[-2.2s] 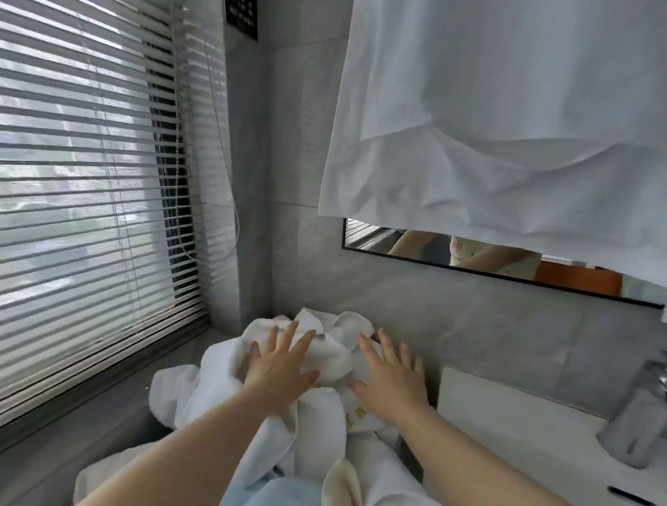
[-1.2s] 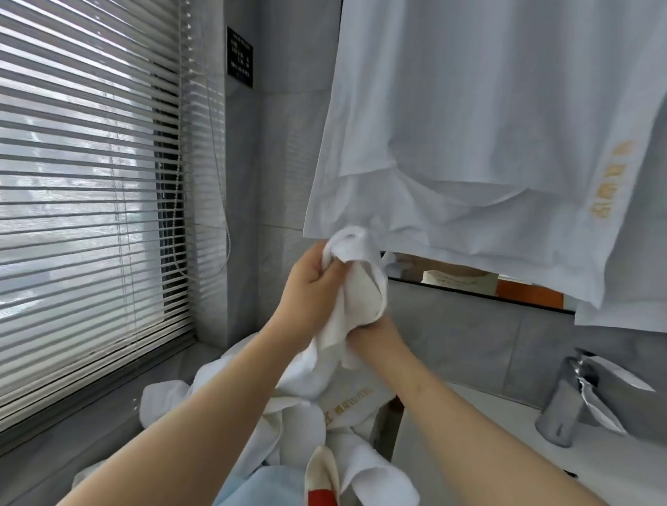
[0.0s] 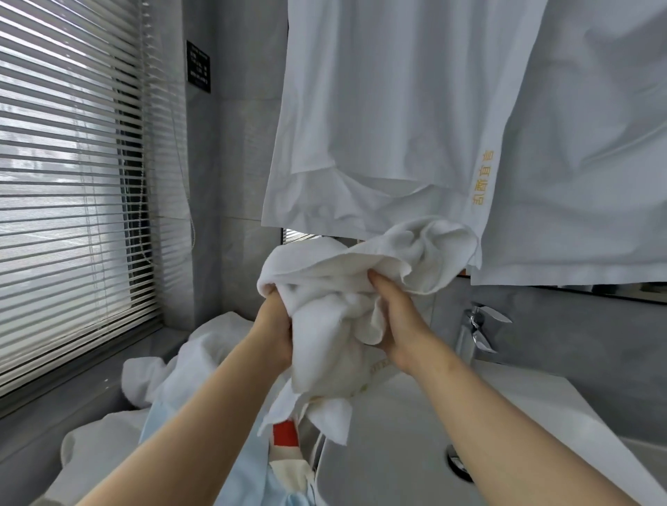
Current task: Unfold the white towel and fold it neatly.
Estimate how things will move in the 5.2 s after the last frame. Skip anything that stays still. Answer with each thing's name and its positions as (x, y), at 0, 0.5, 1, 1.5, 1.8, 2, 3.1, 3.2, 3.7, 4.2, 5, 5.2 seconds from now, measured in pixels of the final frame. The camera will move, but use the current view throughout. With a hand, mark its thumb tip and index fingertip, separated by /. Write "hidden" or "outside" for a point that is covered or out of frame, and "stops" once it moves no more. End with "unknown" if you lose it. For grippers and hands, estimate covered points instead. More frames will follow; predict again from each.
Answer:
white hotel towel with gold lettering: (344, 308) (334, 334) (452, 382) outside outside outside outside outside outside outside outside outside
left hand: (318, 278)/(315, 296) (315, 303)/(323, 296) (407, 295)/(429, 307) outside outside outside outside outside outside outside outside outside/(647, 463)
right hand: (362, 268)/(349, 289) (366, 313)/(363, 317) (495, 328)/(492, 322) outside outside outside outside outside outside outside outside outside

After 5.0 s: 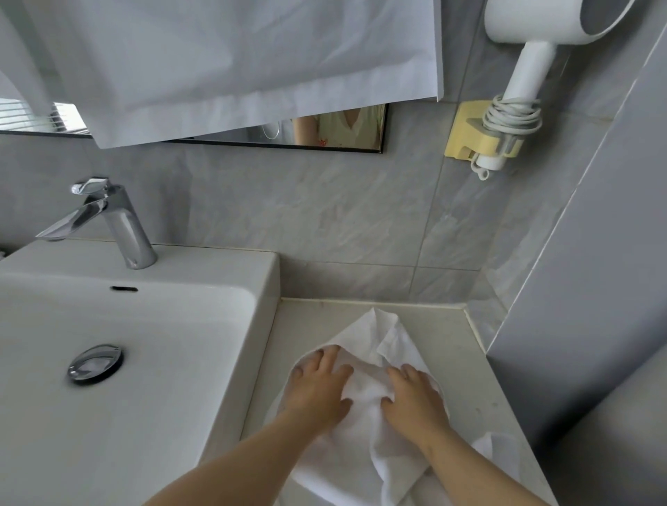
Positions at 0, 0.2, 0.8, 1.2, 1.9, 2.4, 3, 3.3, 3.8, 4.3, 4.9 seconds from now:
white hotel towel with gold lettering: (365, 428) (358, 416) (353, 401) (358, 408) (366, 475) outside outside outside outside outside outside
left hand: (351, 393)/(349, 360) (330, 365)/(314, 324) (319, 343)/(303, 306) (329, 383)/(323, 355) (325, 470)/(324, 436) outside/(325, 502) outside/(256, 487) outside outside outside outside
right hand: (384, 389)/(386, 361) (405, 370)/(411, 331) (378, 372)/(388, 359) (383, 379)/(391, 379) (415, 455)/(429, 462) outside outside outside outside outside outside

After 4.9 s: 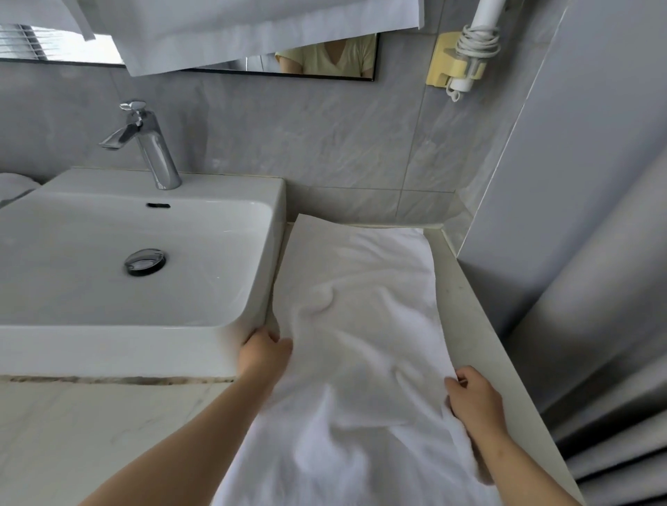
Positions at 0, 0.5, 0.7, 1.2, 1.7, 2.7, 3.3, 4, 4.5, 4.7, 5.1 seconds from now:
white hotel towel with gold lettering: (363, 360) (367, 358) (370, 358) (366, 356) (364, 380) (358, 397) (368, 397) (375, 381) stops
left hand: (284, 343)/(280, 347) (336, 359)/(338, 333) (340, 349)/(330, 342) (342, 370)/(336, 339) (334, 454)/(335, 438) outside (290, 491)/(293, 479) (301, 416)/(302, 405) (338, 489)/(350, 439) (316, 444)/(335, 428) (322, 359)/(313, 353)
right hand: (451, 383)/(456, 398) (406, 367)/(408, 342) (413, 352)/(421, 354) (399, 365)/(407, 334) (387, 455)/(389, 452) outside/(370, 502) outside (434, 437)/(434, 432) outside/(380, 449) (425, 468)/(409, 447) (459, 390)/(478, 393)

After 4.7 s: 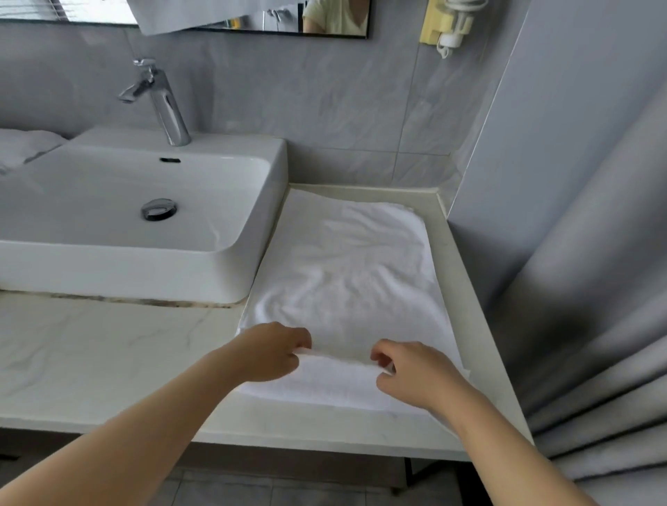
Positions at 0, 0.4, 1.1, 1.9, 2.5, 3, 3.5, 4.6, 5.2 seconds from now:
white hotel towel with gold lettering: (352, 303) (348, 303) (347, 283) (354, 268) (359, 286) (358, 330) (350, 337) (351, 334) (349, 359)
left hand: (292, 350)/(310, 343) (301, 286)/(296, 283) (312, 222)/(300, 224) (317, 195)/(313, 195) (319, 218)/(317, 219) (307, 259)/(305, 254) (304, 248)/(300, 248) (303, 251)/(301, 251) (297, 264)/(295, 266)
right hand: (379, 371)/(370, 358) (419, 316)/(435, 319) (432, 240)/(435, 237) (408, 200)/(410, 198) (412, 225)/(413, 224) (421, 274)/(429, 282) (421, 259)/(418, 263) (411, 270)/(412, 264) (418, 283)/(423, 285)

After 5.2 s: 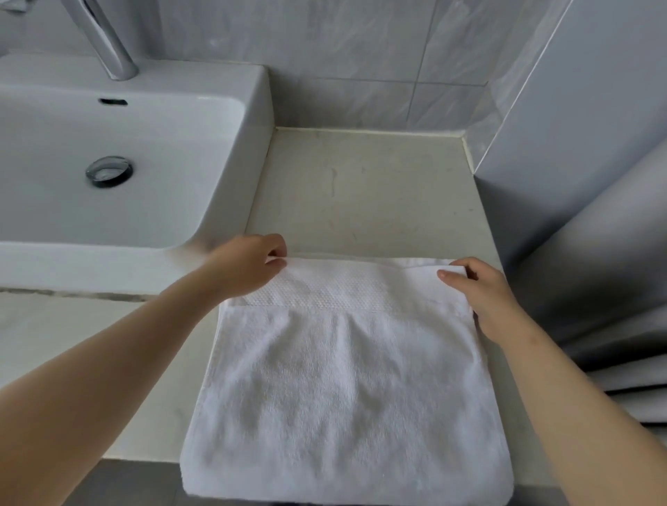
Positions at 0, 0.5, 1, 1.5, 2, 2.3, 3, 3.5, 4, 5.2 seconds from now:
white hotel towel with gold lettering: (349, 370) (293, 432) (250, 476) (261, 435) (257, 430) (259, 428) (250, 441) (243, 439) (241, 446) (237, 479)
left hand: (284, 253)/(282, 254) (210, 357)/(208, 360) (164, 396)/(168, 386) (181, 362)/(184, 357) (184, 358)/(188, 354) (181, 360)/(186, 354) (167, 367)/(171, 363) (157, 372)/(157, 375) (152, 374)/(158, 368) (153, 400)/(157, 390)
right hand: (437, 273)/(443, 277) (424, 373)/(424, 382) (389, 428)/(391, 436) (363, 376)/(370, 384) (355, 376)/(365, 379) (351, 367)/(359, 368) (342, 382)/(351, 383) (344, 378)/(351, 377) (334, 417)/(344, 410) (362, 442)/(375, 462)

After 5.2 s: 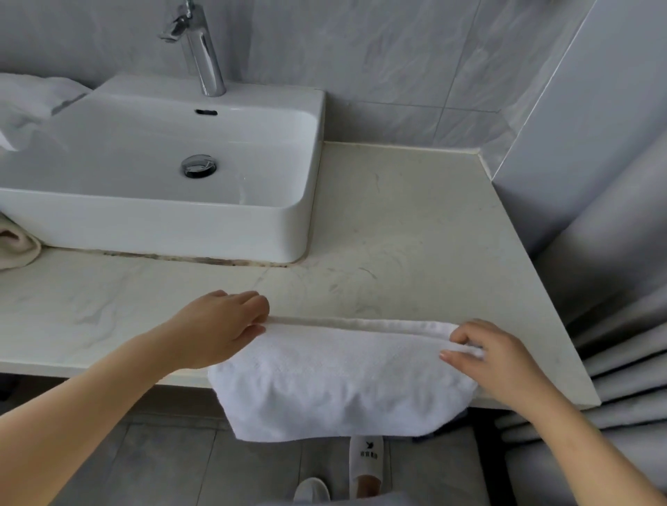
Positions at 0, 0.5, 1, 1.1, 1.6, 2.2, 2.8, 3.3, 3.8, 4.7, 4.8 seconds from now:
white hotel towel with gold lettering: (344, 378) (352, 353) (379, 346) (387, 342) (413, 314) (421, 242) (431, 238) (431, 255) (429, 263) (435, 264) (434, 265)
left hand: (275, 316)/(273, 313) (268, 289)/(270, 281) (289, 249)/(298, 239) (301, 243)/(303, 240) (333, 206)/(336, 204) (342, 152)/(346, 148) (337, 193)/(339, 190) (332, 252)/(345, 246) (343, 268)/(333, 256) (353, 267)/(354, 252) (352, 272)/(354, 258)
right hand: (437, 355)/(454, 359) (455, 308)/(487, 321) (483, 281)/(486, 264) (492, 272)/(493, 267) (509, 231)/(509, 233) (504, 176)/(503, 176) (518, 222)/(519, 219) (520, 282)/(523, 272) (513, 278)/(523, 278) (518, 284)/(524, 270) (518, 286)/(523, 273)

